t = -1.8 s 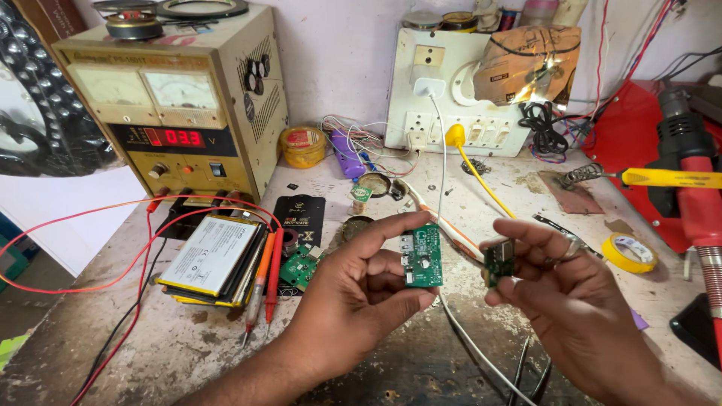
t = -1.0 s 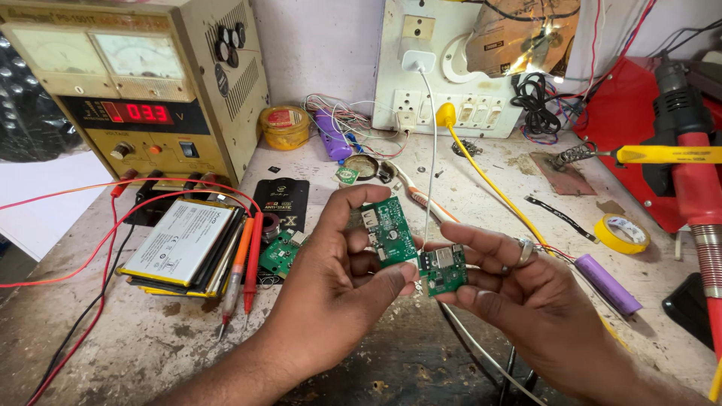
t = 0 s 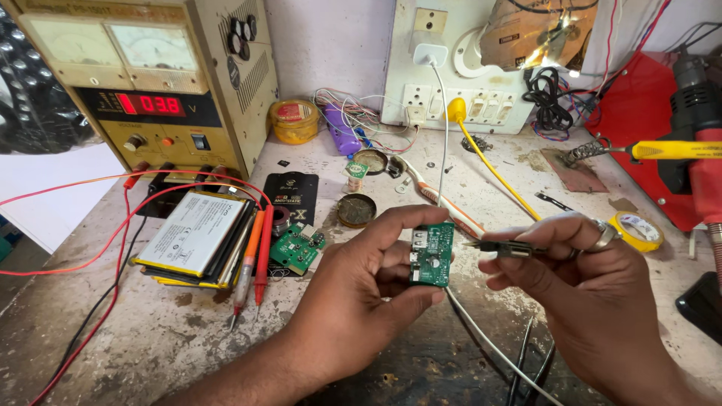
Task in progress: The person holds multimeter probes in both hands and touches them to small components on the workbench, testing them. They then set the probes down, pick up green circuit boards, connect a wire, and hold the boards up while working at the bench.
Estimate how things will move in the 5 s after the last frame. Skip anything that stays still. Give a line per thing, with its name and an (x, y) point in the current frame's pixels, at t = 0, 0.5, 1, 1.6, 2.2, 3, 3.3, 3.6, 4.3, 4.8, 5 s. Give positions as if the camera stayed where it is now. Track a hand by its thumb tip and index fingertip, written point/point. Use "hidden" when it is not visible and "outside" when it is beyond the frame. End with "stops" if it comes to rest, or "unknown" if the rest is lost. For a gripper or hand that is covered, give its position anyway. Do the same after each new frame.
green circuit board with USB port: (431, 254) (434, 262) (427, 253) (418, 225) (427, 228) (414, 223) (412, 221) (412, 222) stops
small green circuit board with card slot: (507, 248) (493, 263) (485, 278) (476, 270) (465, 291) (451, 282) (450, 281) (450, 282) (452, 281) (448, 289) (445, 290)
left hand: (435, 301)/(441, 213) (437, 308)/(445, 222) (435, 301)/(434, 212) (421, 280)/(447, 248) (455, 339)/(459, 250) (448, 322)/(446, 248) (446, 321)/(444, 249) (446, 322)/(445, 248) (446, 319)/(445, 247) (449, 329)/(446, 251) (449, 330)/(446, 251)
right hand: (518, 261)/(524, 247) (503, 276)/(517, 257) (492, 284)/(500, 269) (507, 281)/(508, 270) (501, 296)/(506, 284) (519, 276)/(513, 264) (518, 274)/(512, 263) (519, 274)/(509, 260) (511, 273)/(498, 258) (490, 298)/(466, 275) (487, 301)/(456, 277)

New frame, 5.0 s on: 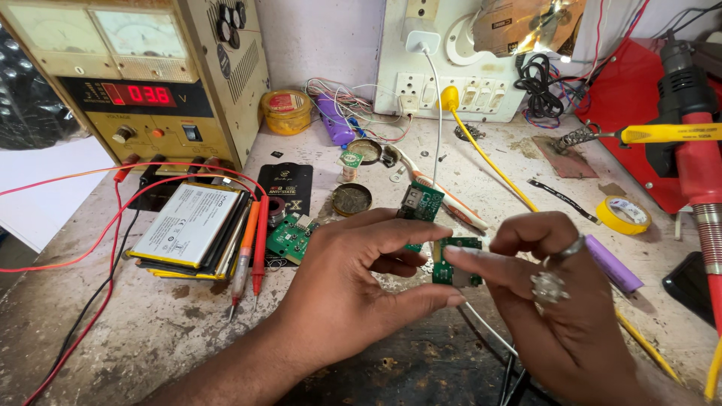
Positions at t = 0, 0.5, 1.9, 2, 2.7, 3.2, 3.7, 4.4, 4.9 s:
green circuit board with USB port: (420, 208) (412, 203) hidden hidden (298, 170) stops
small green circuit board with card slot: (456, 262) (454, 254) (390, 176) (346, 148) (298, 186) stops
square green circuit board with buttons: (291, 238) (291, 238) (291, 238) (291, 238) (319, 243) (435, 263) (455, 255) (459, 253) (462, 248)
left hand: (455, 304)/(451, 230) (448, 295)/(443, 223) (399, 184)/(387, 148) (346, 153)/(331, 133) (322, 272)/(328, 223) (417, 249)/(411, 207) (424, 240)/(435, 217) (416, 244)/(433, 221) (419, 259)/(425, 186)
right hand: (489, 279)/(460, 255) (522, 287)/(493, 281) (485, 258)/(470, 232) (489, 258)/(475, 234) (481, 266)/(472, 255) (464, 300)/(453, 248) (474, 273)/(457, 232) (480, 273)/(476, 250) (485, 273)/(485, 260)

